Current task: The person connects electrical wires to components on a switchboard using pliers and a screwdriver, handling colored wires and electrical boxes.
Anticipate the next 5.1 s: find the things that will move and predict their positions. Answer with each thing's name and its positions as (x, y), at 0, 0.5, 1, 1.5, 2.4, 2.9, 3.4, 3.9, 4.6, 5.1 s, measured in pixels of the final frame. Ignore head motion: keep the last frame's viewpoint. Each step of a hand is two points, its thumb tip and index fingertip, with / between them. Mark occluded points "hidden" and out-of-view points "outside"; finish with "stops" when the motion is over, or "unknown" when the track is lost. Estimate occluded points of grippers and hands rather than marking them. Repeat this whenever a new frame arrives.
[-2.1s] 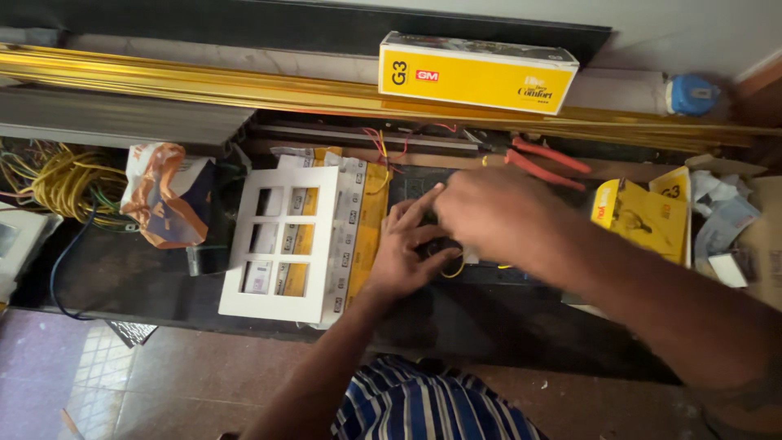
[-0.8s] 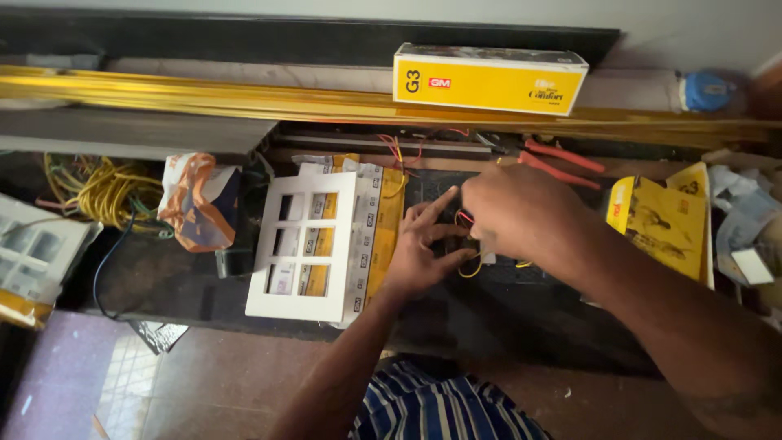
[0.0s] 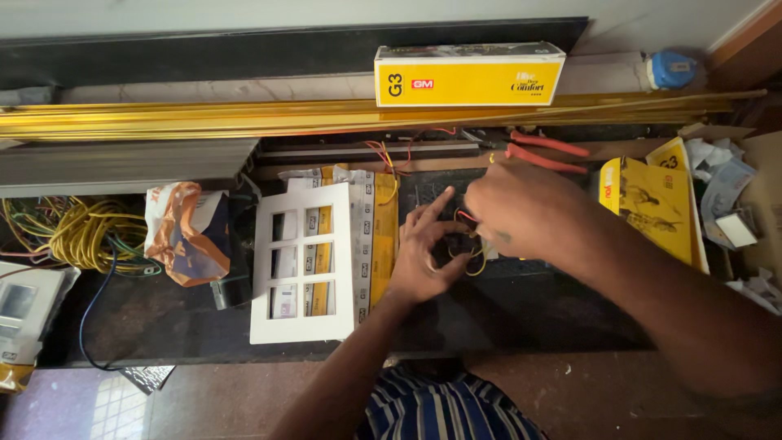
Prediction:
yellow screwdriver: hidden (504, 188) (516, 186) (522, 207) (503, 184) (433, 199) (470, 198) (475, 224) (454, 227) (443, 234)
black switchboard panel: (479, 244) (486, 228) (487, 227) (482, 226) (476, 228) (483, 238) (475, 232) (470, 235) (466, 236) (466, 245)
left hand: (464, 263)/(465, 232) (471, 261)/(462, 216) (473, 262)/(453, 191) (471, 262)/(468, 231) (431, 220)/(436, 204) (429, 200)/(436, 208) (419, 218)/(408, 200) (432, 235)/(429, 236) stops
right hand: (492, 225)/(496, 221) (523, 212)/(525, 196) (502, 205)/(499, 219) (516, 210)/(507, 225) (489, 204)/(471, 208) (436, 217)/(443, 207) (487, 216)/(478, 193) (474, 232)/(479, 216) (463, 219)/(473, 213) (464, 237)/(471, 226)

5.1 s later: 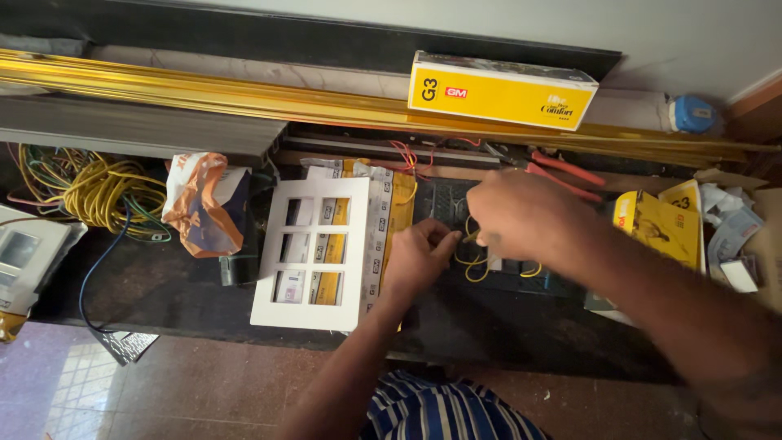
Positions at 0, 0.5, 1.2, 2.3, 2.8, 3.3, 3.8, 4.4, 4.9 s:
yellow screwdriver: (472, 236) hidden hidden hidden hidden hidden hidden hidden (509, 235)
black switchboard panel: (491, 251) (491, 251) (493, 249) (488, 236) (486, 223) (483, 196) (502, 256) (501, 258) (505, 250)
left hand: (457, 235)/(448, 240) (456, 238)/(448, 241) (456, 232)/(445, 241) (452, 235)/(449, 243) (443, 241)/(448, 243) (441, 234)/(443, 232) (446, 246)/(452, 246) (434, 249)/(443, 242) (442, 240)/(433, 224)
right hand: (492, 241)/(501, 232) (489, 229)/(486, 232) (492, 228)/(496, 229) (493, 229)/(498, 225) (500, 222)/(502, 219) (475, 232)/(484, 228) (479, 246)/(485, 242) (499, 235)/(495, 232) (514, 251)/(524, 234)

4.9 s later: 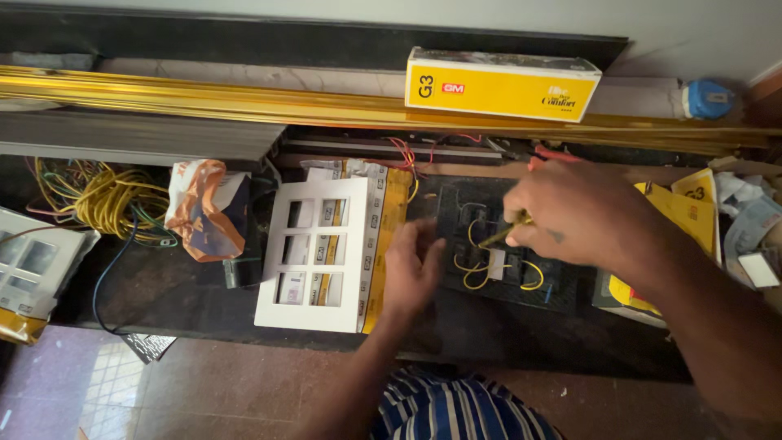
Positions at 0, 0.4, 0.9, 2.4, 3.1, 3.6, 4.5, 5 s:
yellow screwdriver: (507, 231) (515, 247) (541, 242) hidden (532, 210) (515, 216) stops
black switchboard panel: (503, 247) (500, 247) (513, 237) (507, 243) (517, 229) stops
short yellow wire: (470, 231) (470, 231) (470, 231) (470, 231) (470, 231) (470, 231) (486, 211) (498, 211)
left hand: (442, 238)/(433, 221) (477, 277)/(451, 268) (486, 269)/(470, 252) (487, 261)/(464, 268) (491, 264)/(480, 247) (488, 246)/(471, 239) (463, 196)/(458, 214) (475, 220)/(464, 216)
right hand: (513, 247)/(523, 229) (516, 261)/(529, 245) (533, 255)/(544, 237) (529, 237)/(522, 240) (524, 249)/(538, 239) (503, 256)/(519, 234) stops

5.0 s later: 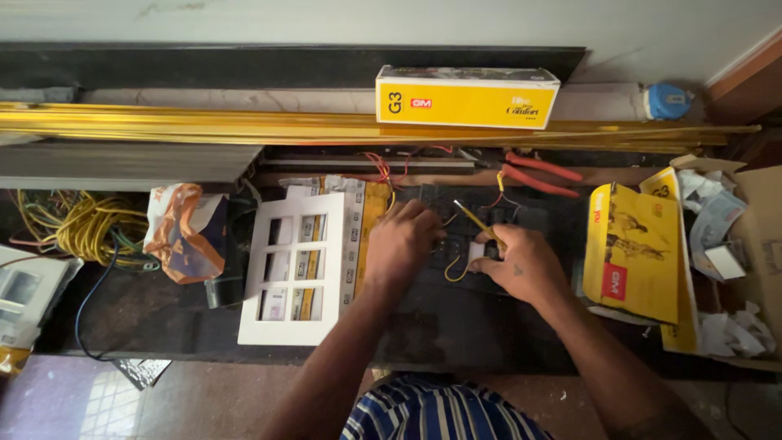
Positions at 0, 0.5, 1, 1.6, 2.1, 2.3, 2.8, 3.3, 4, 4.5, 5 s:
yellow screwdriver: (481, 225) (479, 232) (480, 235) (484, 233) (486, 215) (474, 211) (470, 205) (460, 207) hidden hidden hidden
left hand: (442, 232)/(432, 229) (438, 211)/(422, 212) (436, 206)/(440, 198) (428, 199)/(439, 195) (423, 218)/(435, 207) (438, 216)/(439, 210) (438, 200)/(431, 199) (433, 209)/(431, 195) (434, 211)/(432, 201) stops
right hand: (470, 267)/(483, 241) (473, 268)/(484, 254) (474, 271)/(483, 258) (491, 259)/(487, 240) (487, 226)/(491, 202) (473, 222)/(479, 201) (471, 216)/(480, 200) (464, 215)/(473, 200) (464, 206)/(469, 197) (455, 201)/(462, 188) (471, 194)/(477, 185)

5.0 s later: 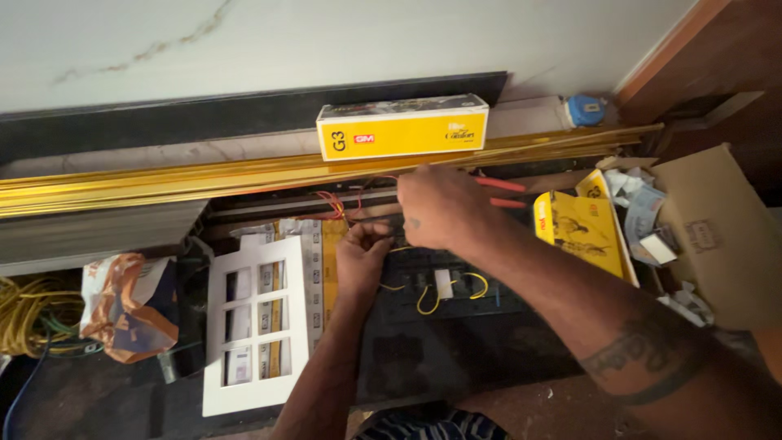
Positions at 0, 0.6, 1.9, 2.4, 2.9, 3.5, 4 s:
right hand: (421, 221)/(424, 212) (400, 234)/(398, 234) (392, 228)/(399, 212) (396, 229)/(401, 217) (400, 226)/(398, 221) (394, 228)/(394, 221) (378, 230)/(395, 203)

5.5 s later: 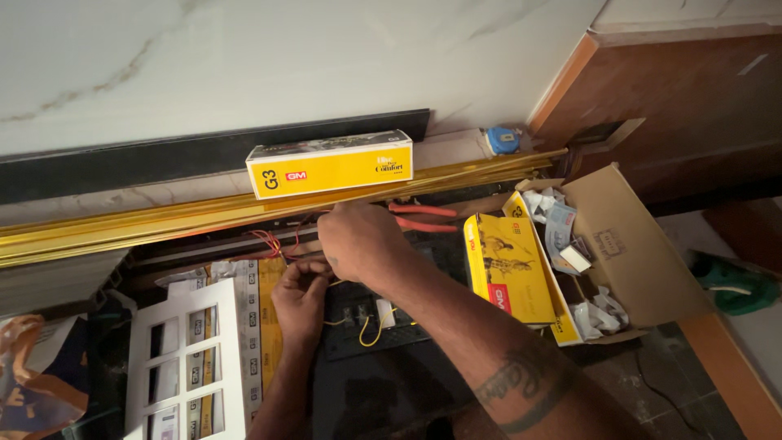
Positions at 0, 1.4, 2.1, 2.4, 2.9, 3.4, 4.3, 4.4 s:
right hand: (345, 253)/(346, 245) (337, 258)/(343, 246) (339, 259)/(345, 245) (337, 256)/(344, 244) (339, 260)/(345, 247) (337, 256)/(343, 248) (319, 250)/(323, 242) (320, 250)/(325, 242)

